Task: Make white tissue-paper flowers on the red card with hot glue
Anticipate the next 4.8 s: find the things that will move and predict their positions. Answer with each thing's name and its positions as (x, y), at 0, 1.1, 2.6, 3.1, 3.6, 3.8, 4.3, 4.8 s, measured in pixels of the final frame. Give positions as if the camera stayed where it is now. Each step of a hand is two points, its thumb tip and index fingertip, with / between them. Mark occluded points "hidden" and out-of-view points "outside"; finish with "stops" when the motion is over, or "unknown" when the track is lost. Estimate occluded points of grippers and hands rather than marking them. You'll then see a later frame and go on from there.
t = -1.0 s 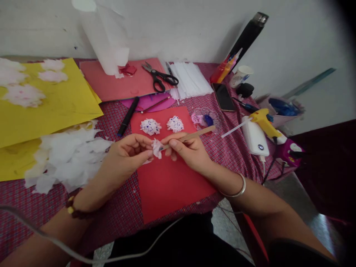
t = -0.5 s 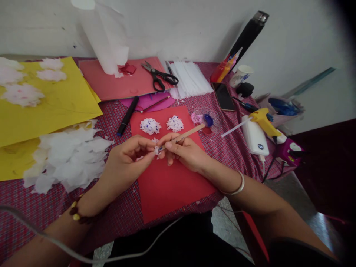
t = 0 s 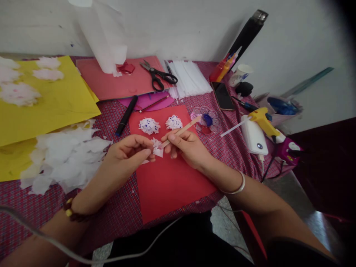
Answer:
wooden craft stick: (181, 132) (178, 133) (181, 128) (177, 132) (175, 135) (180, 129) (181, 131) (184, 139)
crumpled white tissue piece: (157, 148) (158, 151) (165, 149) (163, 149) (158, 146) (158, 146) hidden hidden
small white tissue square: (145, 162) (145, 162) (145, 162) (145, 162) (145, 162) (145, 162) (144, 159) (148, 151)
left hand: (152, 150)/(152, 147) (149, 147)/(157, 147) (151, 153)/(165, 135) (150, 154)/(164, 136) (142, 148)/(149, 131) (141, 148)/(149, 133) (143, 159)/(133, 162) (150, 155)/(149, 156)
right hand: (167, 135)/(163, 142) (165, 139)/(160, 149) (165, 140)/(164, 146) (163, 142)/(161, 146) (160, 143)/(159, 148) (165, 136)/(165, 144) (164, 140)/(164, 147) (163, 146)/(158, 147)

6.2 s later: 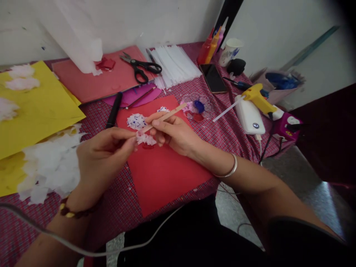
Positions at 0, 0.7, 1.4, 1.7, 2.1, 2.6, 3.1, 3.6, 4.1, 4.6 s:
wooden craft stick: (162, 119) (148, 126) (168, 110) (164, 117) (159, 130) (155, 135) (162, 119) (167, 117) stops
small white tissue square: (140, 135) (143, 143) (141, 141) (141, 141) (141, 141) (141, 141) hidden hidden hidden hidden
left hand: (134, 137)/(136, 138) (140, 143)/(142, 143) (135, 145)/(138, 145) (133, 145)/(139, 145) (133, 144)/(137, 144) (133, 147)/(138, 147) (134, 159)/(145, 154) (78, 135)/(74, 141) (94, 153)/(93, 159) (109, 148)/(113, 146)
right hand: (147, 119)/(145, 122) (139, 137)/(142, 137) (152, 114)/(156, 121) (148, 126)/(154, 129) (144, 139)/(145, 142) (145, 140)/(146, 144) (150, 123)/(156, 129) (154, 122)/(158, 127) (153, 123)/(158, 128) (154, 126)/(157, 129)

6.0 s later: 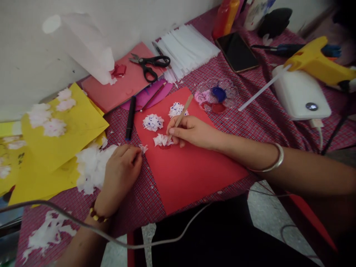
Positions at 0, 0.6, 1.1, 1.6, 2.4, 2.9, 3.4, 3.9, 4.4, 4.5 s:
wooden craft stick: (180, 118) (181, 118) (179, 121) (167, 143) (170, 162) (170, 160) (169, 155) (174, 138) (173, 135) (171, 135)
ragged white tissue strip: (142, 148) (143, 148) (147, 148) (151, 151) (154, 154) (159, 155) (154, 149) (146, 148) (143, 153) (140, 155)
left hand: (139, 154)/(142, 156) (137, 150)/(138, 154) (145, 146)/(140, 150) (150, 153)/(146, 157) (149, 154)/(150, 157) (155, 157)/(160, 155) (153, 149)/(153, 152) (147, 147)/(146, 149) (143, 148)/(141, 150) (143, 150)/(139, 151)
right hand: (167, 131)/(169, 132) (168, 130)/(170, 132) (164, 131)/(173, 138) (156, 155)/(161, 153) (159, 158)/(166, 161) (164, 159)/(169, 162) (166, 158)/(163, 162) (166, 137)/(163, 143) (166, 133)/(164, 137) (162, 132)/(163, 135)

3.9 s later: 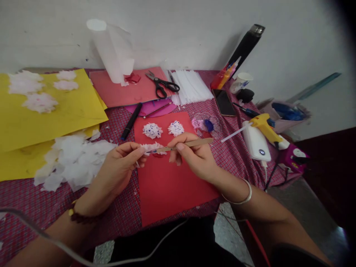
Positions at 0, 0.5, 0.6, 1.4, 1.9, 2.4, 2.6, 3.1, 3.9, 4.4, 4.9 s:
wooden craft stick: (180, 146) (182, 144) (180, 143) (178, 140) (168, 145) (163, 148) (167, 139) (174, 132) (172, 139) (184, 132) (170, 142)
ragged white tissue strip: (146, 150) (143, 154) (141, 155) (151, 158) (152, 161) (150, 157) (150, 160) (149, 154) (155, 165) stops
left hand: (149, 149)/(145, 152) (145, 149)/(141, 151) (146, 151)/(140, 151) (154, 153)/(154, 149) (157, 168)/(161, 153) (153, 160)/(153, 154) (145, 173)/(149, 168) (153, 156)/(151, 149) (153, 163)/(152, 165) (153, 169)/(154, 163) (153, 170)/(151, 171)
right hand: (176, 144)/(168, 148) (178, 140)/(172, 144) (178, 138)/(170, 142) (162, 141)/(164, 152) (156, 147)/(157, 154) (154, 150)/(154, 151) (158, 140)/(160, 146) (166, 128)/(169, 138) (163, 138)/(165, 146) (178, 128)/(173, 136) (162, 140)/(163, 146)

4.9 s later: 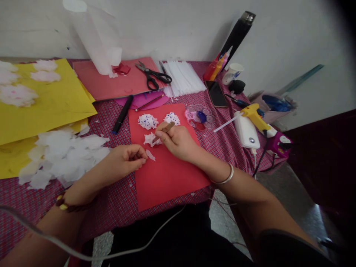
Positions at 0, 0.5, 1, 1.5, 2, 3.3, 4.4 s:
wooden craft stick: (164, 133) (167, 129) (164, 130) (159, 130) (162, 125) (176, 127) (176, 129)
left hand: (147, 162)/(145, 163) (146, 156)/(145, 157) (153, 149)/(150, 147) (152, 149)/(146, 153) (148, 141)/(147, 145) (144, 148)/(141, 151) (149, 154)/(154, 136)
right hand: (155, 131)/(156, 138) (160, 127)/(160, 137) (155, 128)/(158, 136) (149, 129)/(151, 133) (153, 125)/(155, 133) (168, 126)/(165, 137) (167, 127)/(164, 139)

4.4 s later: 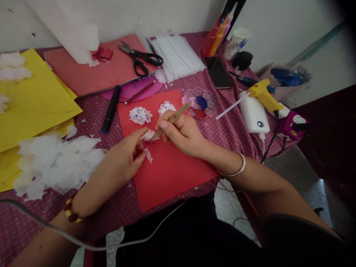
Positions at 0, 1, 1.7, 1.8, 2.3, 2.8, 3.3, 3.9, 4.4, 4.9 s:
wooden craft stick: (170, 122) (163, 131) (176, 117) (172, 113) (171, 113) (170, 114) (170, 116) (173, 116) (167, 124) (167, 127)
ragged white tissue strip: (149, 155) (144, 137) hidden hidden hidden hidden hidden hidden hidden hidden
small white tissue square: hidden hidden hidden hidden hidden (50, 136) (81, 140) (121, 134) (132, 135) (126, 142)
left hand: (146, 151)/(149, 131) (144, 140)/(141, 119) (139, 137)/(139, 127) (129, 130)/(127, 127) (57, 149)/(48, 150) (59, 143)/(48, 128) (78, 141)/(84, 139) (129, 138)/(121, 133) (141, 141)/(137, 136) (127, 141)/(127, 139)
right hand: (158, 123)/(158, 135) (149, 136)/(148, 140) (164, 114)/(161, 126) (166, 105)/(164, 119) (163, 105)/(163, 118) (162, 107)/(162, 121) (162, 109)/(161, 123) (166, 111)/(160, 120) (159, 123)/(154, 131) (164, 127)/(154, 133)

